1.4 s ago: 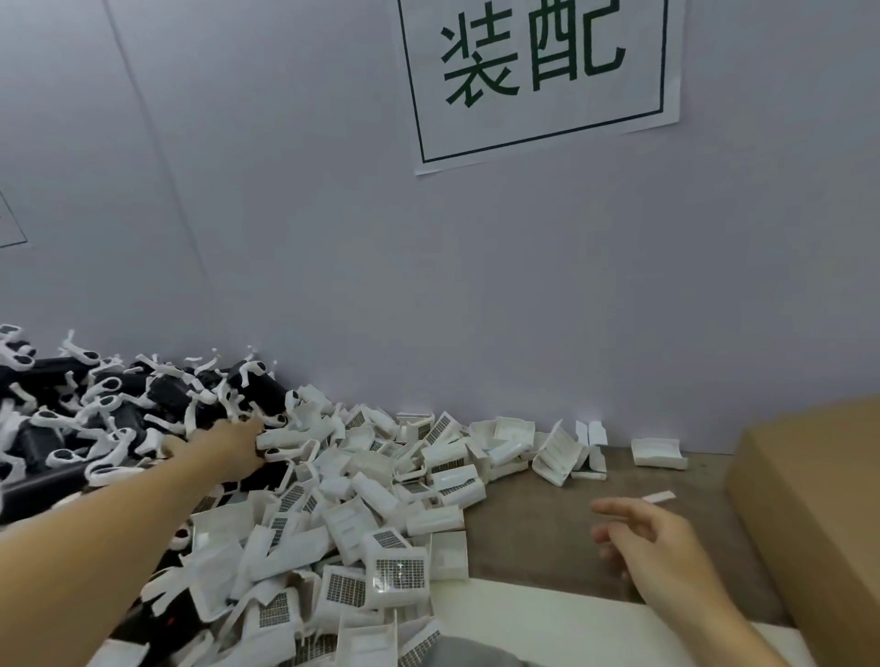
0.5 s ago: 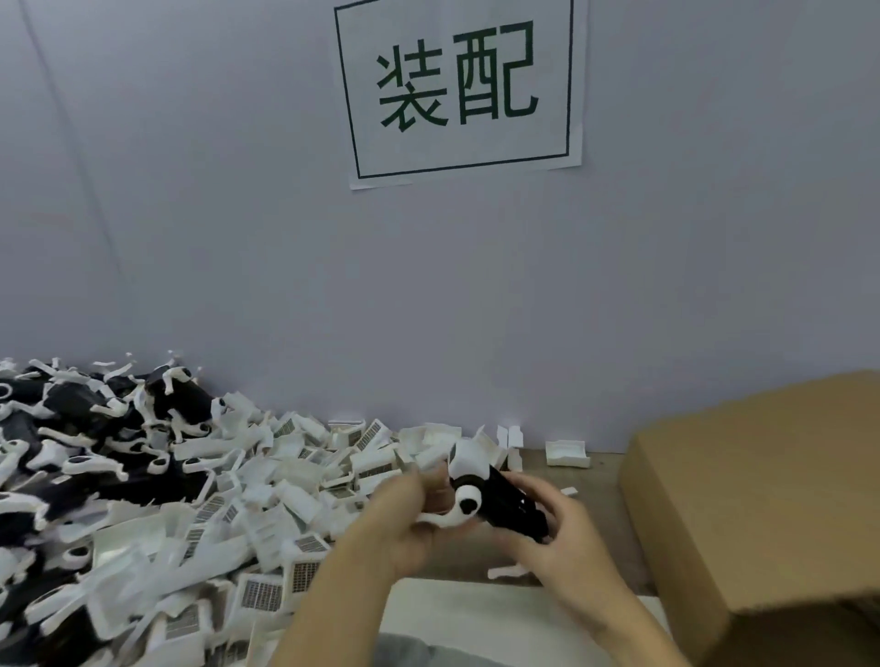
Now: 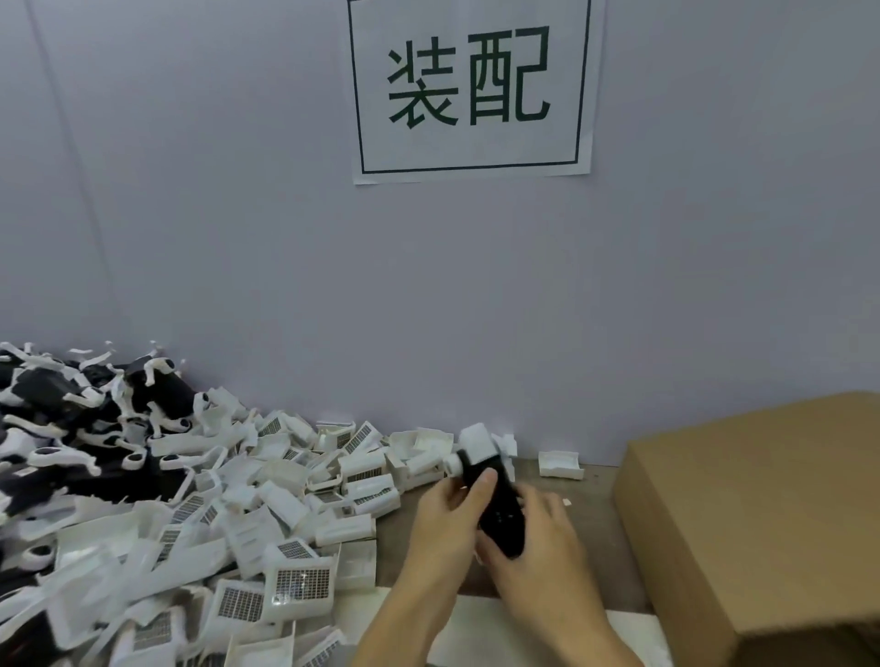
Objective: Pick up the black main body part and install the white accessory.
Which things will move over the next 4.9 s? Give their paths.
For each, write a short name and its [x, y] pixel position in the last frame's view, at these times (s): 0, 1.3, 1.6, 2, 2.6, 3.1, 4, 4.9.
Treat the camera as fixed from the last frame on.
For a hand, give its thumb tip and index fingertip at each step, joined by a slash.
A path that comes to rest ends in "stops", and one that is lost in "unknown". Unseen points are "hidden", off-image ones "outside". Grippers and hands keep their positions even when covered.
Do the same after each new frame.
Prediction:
black robot dog body with white legs: [492, 498] [520, 509] [470, 483] [426, 495] [461, 493] [466, 490] [420, 496] [464, 508]
white cover with grid panel: [560, 465] [560, 465] [560, 465] [560, 465] [560, 465] [560, 465] [560, 465] [521, 434]
left hand: [492, 474]/[501, 476] [512, 528]/[539, 494] [456, 474]/[464, 469] [432, 458]/[448, 465] [449, 478]/[470, 476] [453, 477]/[468, 471] [426, 462]/[444, 469] [459, 485]/[482, 499]
right hand: [468, 525]/[491, 487] [508, 475]/[523, 476] [510, 466]/[516, 454] [476, 505]/[463, 524] [474, 521]/[460, 513] [478, 518]/[469, 525] [474, 525]/[453, 527] [521, 439]/[523, 450]

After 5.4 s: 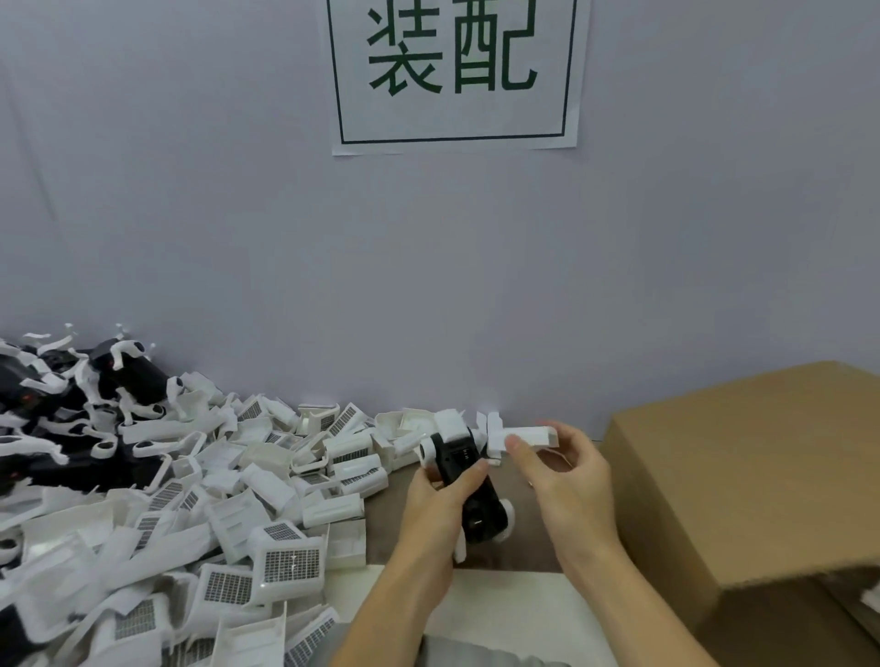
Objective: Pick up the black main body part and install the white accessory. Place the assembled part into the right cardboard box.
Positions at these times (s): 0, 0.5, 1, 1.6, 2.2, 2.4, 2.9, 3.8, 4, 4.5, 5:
black robot dog body with white legs: [469, 485] [454, 482] [474, 476] [490, 474] [478, 452] [511, 457] [477, 476] [494, 437] [527, 419] hidden hidden
white cover with grid panel: [528, 439] [478, 467] [478, 474] [493, 473] [485, 444] [520, 444] [483, 449] [505, 416] hidden hidden hidden
left hand: [490, 465]/[471, 464] [449, 438]/[467, 447] [472, 447]/[483, 445] [486, 457]/[503, 469] [455, 437]/[485, 452] [439, 437]/[448, 446] [428, 441]/[447, 432] [416, 415]/[450, 438] [419, 442]/[458, 461] [459, 470]/[480, 486] [436, 408]/[436, 410]
right hand: [507, 440]/[529, 425] [450, 471]/[479, 445] [485, 452]/[475, 447] [494, 445]/[483, 446] [456, 475]/[478, 435] [509, 455]/[503, 470] [494, 458]/[481, 489] [509, 450]/[509, 445] [533, 423]/[520, 455] [854, 303]/[822, 297] [515, 498]/[493, 485]

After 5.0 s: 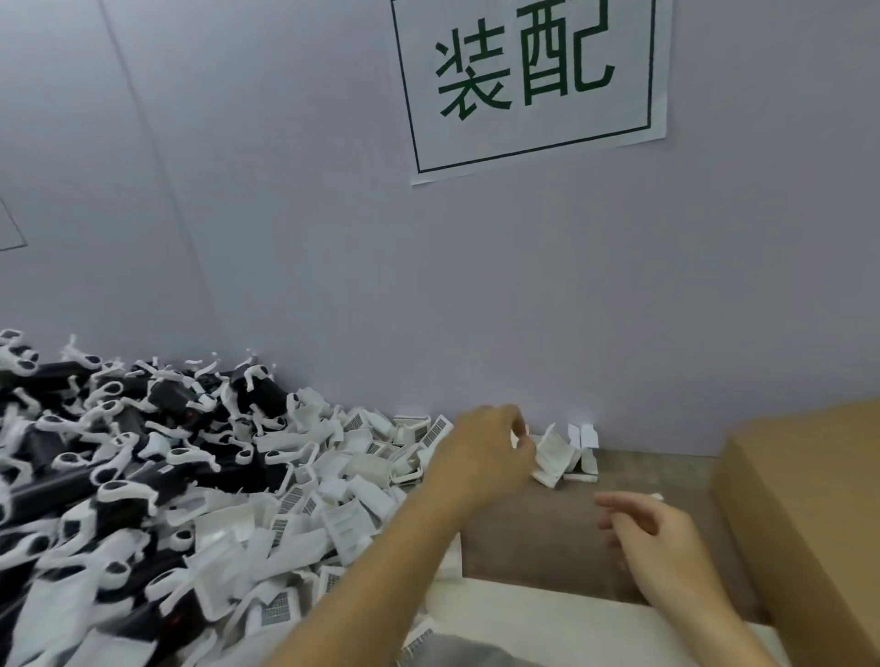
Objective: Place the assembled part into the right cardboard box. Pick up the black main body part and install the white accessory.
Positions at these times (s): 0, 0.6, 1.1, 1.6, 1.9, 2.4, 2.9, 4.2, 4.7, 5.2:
black robot dog body with white legs: [259, 392] [259, 392] [273, 394] [431, 382] [613, 493] [561, 494] [556, 488] [570, 485] [521, 507] [525, 516]
left hand: [522, 429]/[523, 430] [278, 394]/[254, 342] [251, 397]/[259, 365] [448, 395]/[435, 367] [651, 546]/[645, 485] [528, 462]/[578, 482] [547, 470]/[573, 480] [570, 492]/[587, 477] [538, 461]/[539, 482] [503, 452]/[551, 475]
right hand: [613, 523]/[588, 509] [599, 541]/[574, 527] [593, 542]/[567, 523] [578, 515]/[554, 515] [626, 475]/[581, 495] [589, 508]/[557, 487] [538, 520]/[544, 476] [582, 479]/[605, 450] [583, 512]/[564, 518] [582, 484]/[546, 526]

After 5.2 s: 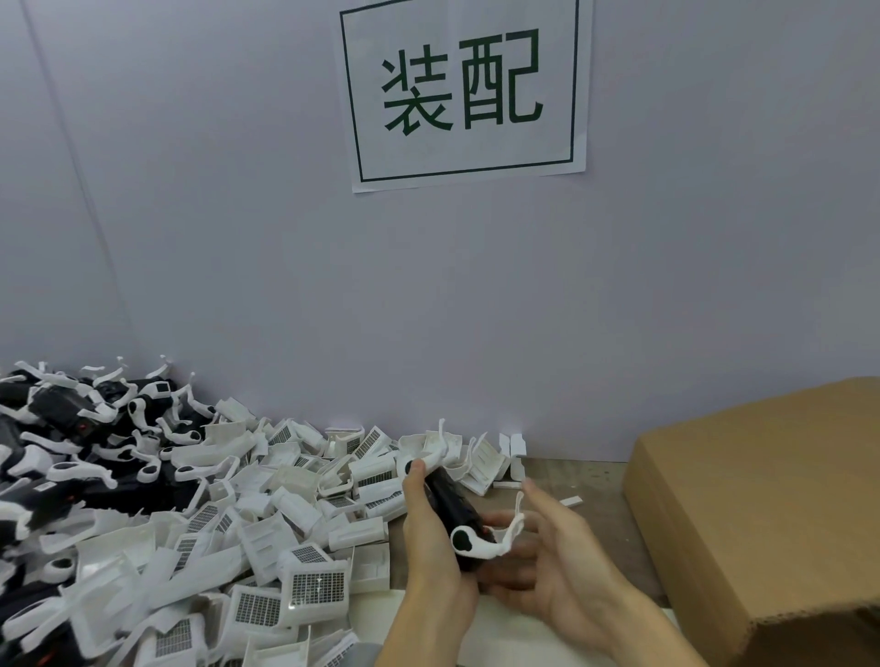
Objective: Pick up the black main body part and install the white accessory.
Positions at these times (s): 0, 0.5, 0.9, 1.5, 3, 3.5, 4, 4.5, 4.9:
black robot dog body with white legs: [455, 514] [484, 496] [484, 501] [484, 498] [463, 499] [454, 488] [490, 488] [495, 496] [514, 501]
white cover with grid panel: [517, 455] [517, 455] [517, 455] [517, 455] [512, 450] [550, 478] [533, 511] [503, 497] [516, 501]
left hand: [436, 454]/[481, 477] [466, 460]/[511, 491] [474, 480]/[504, 491] [476, 479]/[499, 478] [466, 479]/[465, 486] [487, 470]/[474, 472] [495, 471]/[502, 451] [483, 467]/[508, 465] [494, 466]/[526, 498]
right hand: [510, 483]/[475, 527] [493, 513]/[483, 515] [491, 533]/[470, 502] [487, 526]/[473, 502] [512, 449]/[525, 469] [547, 478]/[568, 452] [504, 510]/[520, 434] [499, 502]/[500, 492] [514, 470]/[502, 488]

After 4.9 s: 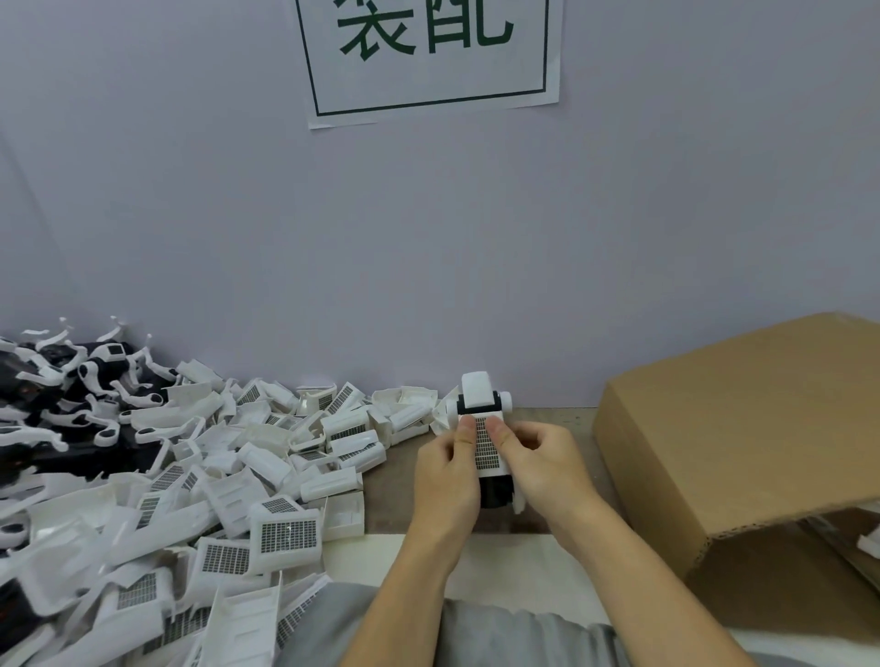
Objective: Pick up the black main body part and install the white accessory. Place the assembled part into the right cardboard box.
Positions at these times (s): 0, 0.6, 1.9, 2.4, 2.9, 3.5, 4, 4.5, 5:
black robot dog body with white legs: [485, 444] [485, 430] [514, 431] [458, 444] [483, 433] [664, 286] hidden hidden hidden
white cover with grid panel: [487, 443] [487, 428] [527, 416] [450, 441] [495, 422] hidden hidden hidden hidden
black robot dog body with white legs: [99, 458] [99, 458] [99, 458] [99, 458] [99, 458] [99, 458] [99, 458] [111, 459] [121, 460]
left hand: [465, 412]/[498, 441] [482, 416]/[498, 416] [433, 411]/[448, 409] [412, 419]/[416, 414] [418, 373]/[431, 401] [426, 454]/[449, 463] [438, 461]/[461, 456] [322, 354]/[321, 351] [162, 446]/[143, 411]
right hand: [485, 414]/[473, 432] [496, 415]/[478, 412] [536, 419]/[511, 437] [475, 477]/[456, 423] [509, 450]/[482, 421] [689, 306]/[659, 296] [558, 396]/[537, 376] [490, 472]/[471, 468] [484, 482]/[461, 478]

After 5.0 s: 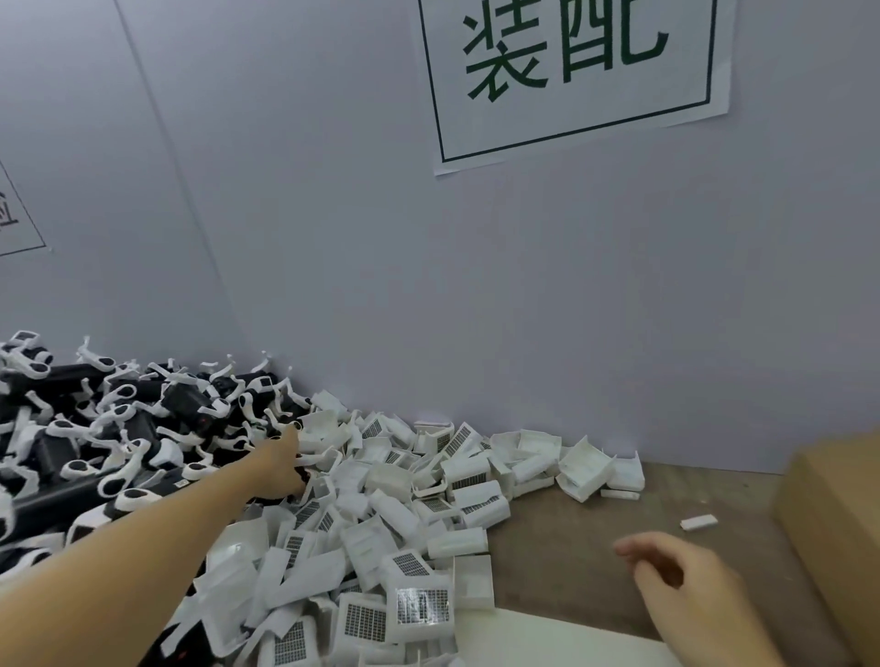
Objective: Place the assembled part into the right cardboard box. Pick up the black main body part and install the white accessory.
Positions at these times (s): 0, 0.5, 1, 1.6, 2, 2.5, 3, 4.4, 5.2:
black robot dog body with white legs: [270, 488] [281, 462] [400, 370] [648, 513] [662, 519] [568, 499] [609, 504] [643, 515] [591, 507]
left hand: [301, 478]/[286, 442] [303, 440]/[296, 441] [377, 327]/[383, 345] [683, 544]/[711, 514] [642, 484]/[686, 539] [582, 471]/[596, 482] [616, 507]/[629, 494] [626, 508]/[634, 493] [572, 478]/[614, 482]
right hand: [633, 566]/[607, 561] [630, 568]/[603, 561] [634, 562]/[604, 550] [684, 490]/[640, 500] [704, 506]/[644, 527] [586, 537]/[599, 495] [590, 553]/[613, 504] [644, 496]/[662, 471] [607, 522]/[591, 535]

